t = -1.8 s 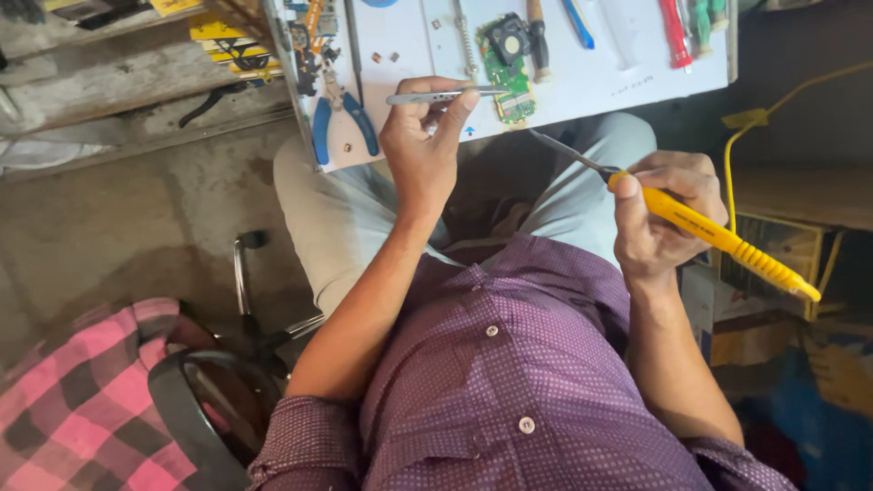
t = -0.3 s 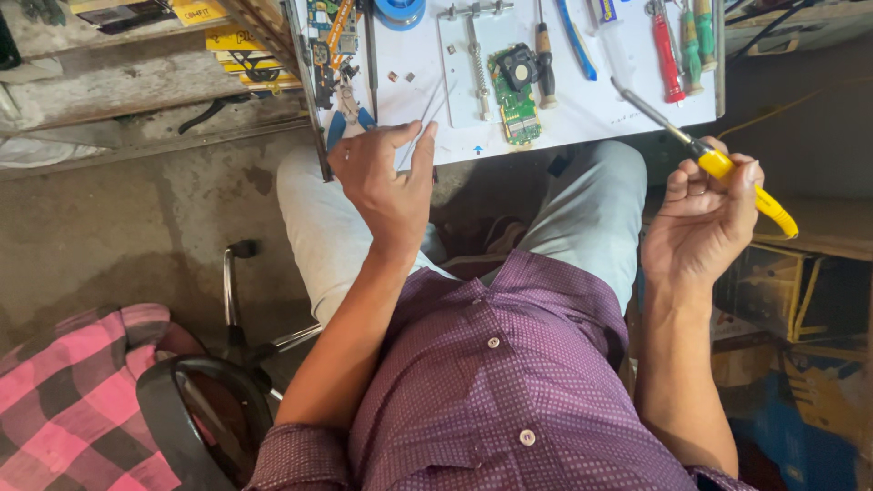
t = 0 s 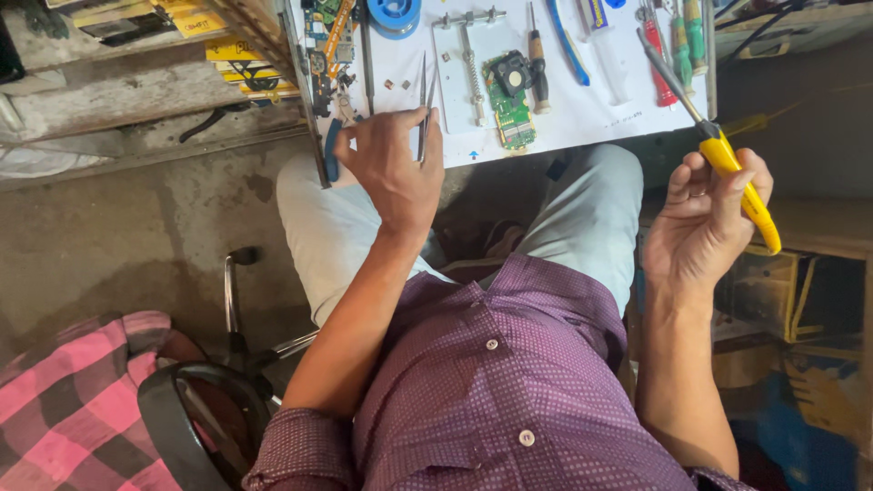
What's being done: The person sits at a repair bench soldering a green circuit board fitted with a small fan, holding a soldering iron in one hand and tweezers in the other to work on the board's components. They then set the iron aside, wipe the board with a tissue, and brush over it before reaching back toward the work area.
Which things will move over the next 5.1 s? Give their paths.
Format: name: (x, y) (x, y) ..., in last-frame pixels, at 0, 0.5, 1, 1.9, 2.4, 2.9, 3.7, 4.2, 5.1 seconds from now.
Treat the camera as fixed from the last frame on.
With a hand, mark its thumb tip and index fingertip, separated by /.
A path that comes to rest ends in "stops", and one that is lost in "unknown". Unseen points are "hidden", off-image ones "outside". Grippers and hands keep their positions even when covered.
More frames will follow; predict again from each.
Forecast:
yellow soldering iron: (718, 150) (788, 142) (836, 132) outside hidden hidden hidden hidden hidden
metal tweezers: (424, 109) (440, 98) (454, 101) stops
left hand: (434, 115)/(420, 117) (455, 116)/(432, 105) (410, 139)/(394, 137) (474, 256)/(462, 247) (398, 241)/(390, 238) (397, 220)/(387, 216) (408, 218)/(396, 214) (397, 228)/(390, 225) (430, 199)/(418, 202)
right hand: (753, 175)/(749, 154) (815, 176)/(815, 157) (842, 177)/(862, 153) outside unknown

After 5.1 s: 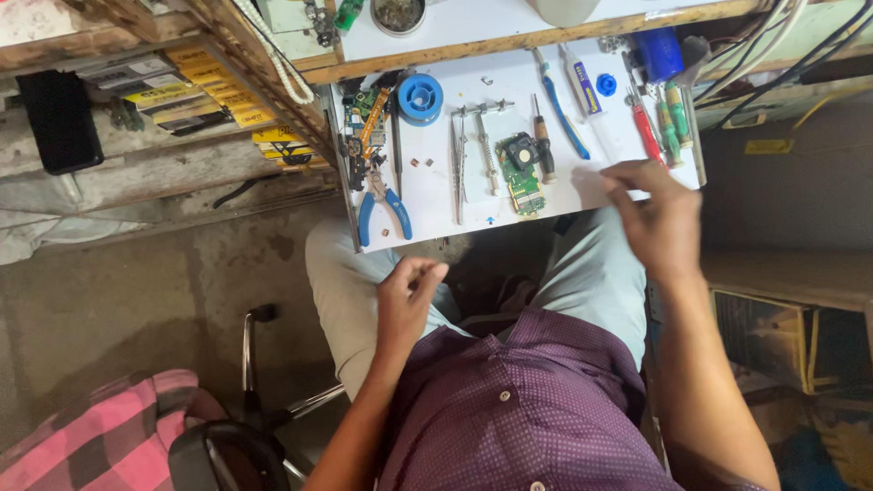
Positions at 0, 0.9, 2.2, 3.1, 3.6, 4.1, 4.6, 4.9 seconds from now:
metal tweezers: (457, 170) (457, 170) (457, 170) (457, 170) (457, 170) (457, 221) (450, 220) (434, 211)
white tissue: hidden hidden (717, 79) (501, 238) (391, 214) (412, 215) (403, 209) (398, 208)
white tool drawer: (513, 142) (520, 150) (526, 165) stops
left hand: (442, 268)/(431, 270) (442, 236)/(452, 244) (471, 306)/(479, 296) (487, 245)/(482, 240) (395, 232)/(396, 232) (411, 230)/(406, 225) (403, 229)/(404, 231) (397, 230)/(391, 232)
right hand: (611, 182)/(611, 172) (585, 203)/(586, 193) (715, 103)/(733, 86) (554, 243)/(547, 226) (468, 230)/(461, 224) (483, 223)/(457, 221) (473, 227)/(445, 220) (465, 222)/(435, 211)

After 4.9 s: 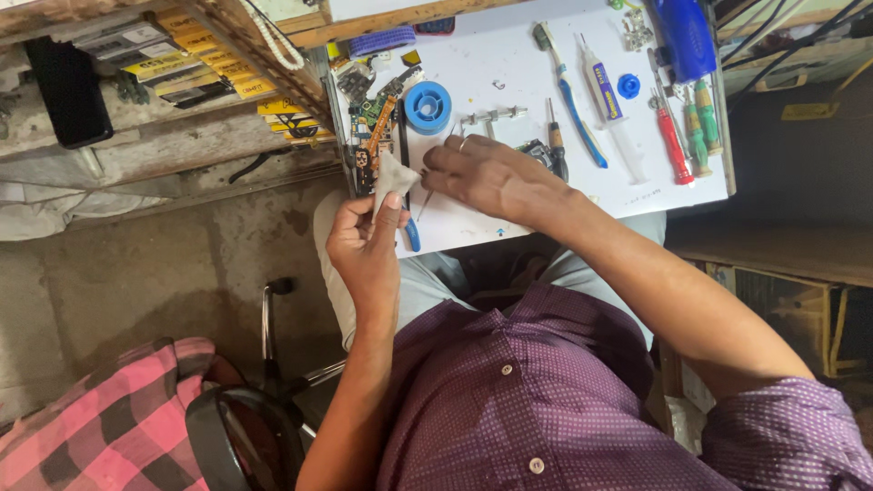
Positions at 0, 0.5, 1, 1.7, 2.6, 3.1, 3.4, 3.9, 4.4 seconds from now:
metal tweezers: (434, 180) (531, 148) (549, 178) (542, 192) (570, 204) (588, 182) (732, 18) outside outside
white tissue: (393, 176) (432, 187) (472, 205) (493, 208) (509, 226) (532, 210) (583, 54) outside outside
left hand: (392, 198)/(386, 201) (422, 201)/(418, 192) (462, 223)/(457, 216) (484, 228)/(482, 219) (506, 237)/(499, 227) (524, 225)/(518, 216) (567, 103)/(558, 97) outside outside
right hand: (462, 190)/(431, 179) (546, 150)/(555, 133) (559, 180)/(563, 168) (564, 189)/(562, 180) (584, 209)/(590, 198) (610, 184)/(619, 173) (703, 23)/(729, 22) outside outside

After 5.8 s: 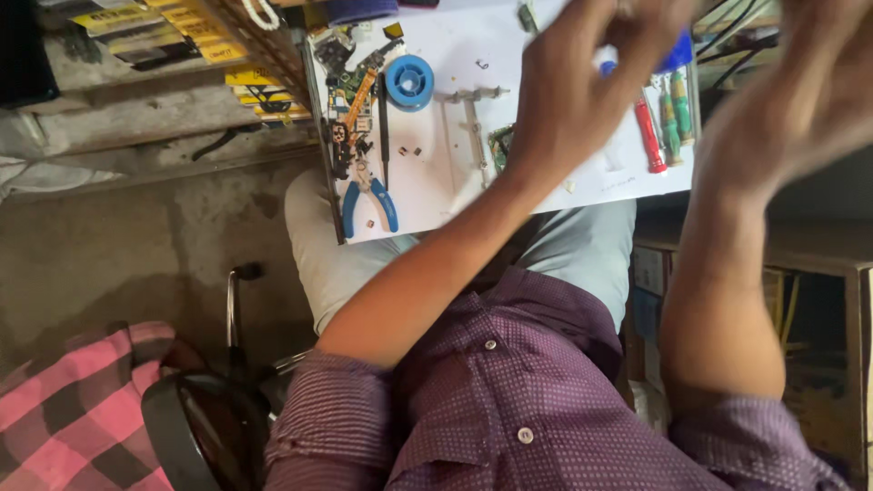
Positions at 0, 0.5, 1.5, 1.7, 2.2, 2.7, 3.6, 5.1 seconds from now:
metal tweezers: hidden (606, 231) (618, 231) (605, 228) (608, 229) (598, 218) (576, 230) (567, 226)
white tissue: hidden (530, 222) (551, 223) (559, 229) (553, 234) (548, 199) (537, 196) (534, 188)
left hand: (652, 41)/(642, 43) (509, 240)/(512, 204) (528, 260)/(538, 246) (533, 266)/(543, 253) (533, 272)/(536, 253) (512, 209)/(515, 175) (508, 199)/(515, 176) (520, 197)/(514, 135)

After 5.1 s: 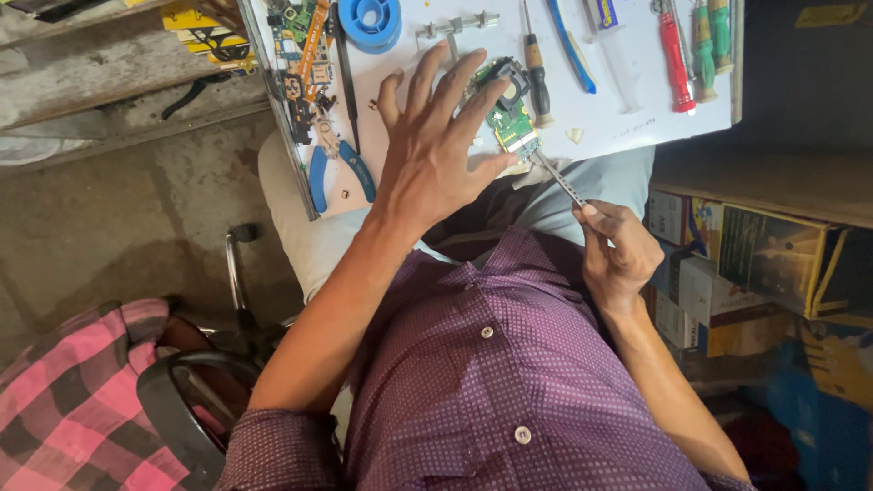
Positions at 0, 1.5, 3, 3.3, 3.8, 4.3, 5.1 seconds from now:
metal tweezers: (569, 192) (562, 193) (618, 181) (655, 154) (612, 61) (597, 45) hidden
blue and white toothbrush: (567, 38) (567, 38) (567, 38) (567, 38) (567, 38) (567, 38) outside
left hand: (511, 163)/(500, 87) (508, 161)/(507, 83) (508, 162)/(507, 84) (504, 154)/(506, 76) (499, 152)/(507, 78) stops
right hand: (582, 209)/(592, 213) (576, 214)/(581, 221) (638, 196)/(639, 183) (660, 170)/(670, 164) (612, 91)/(609, 64) (651, 58)/(655, 31) outside

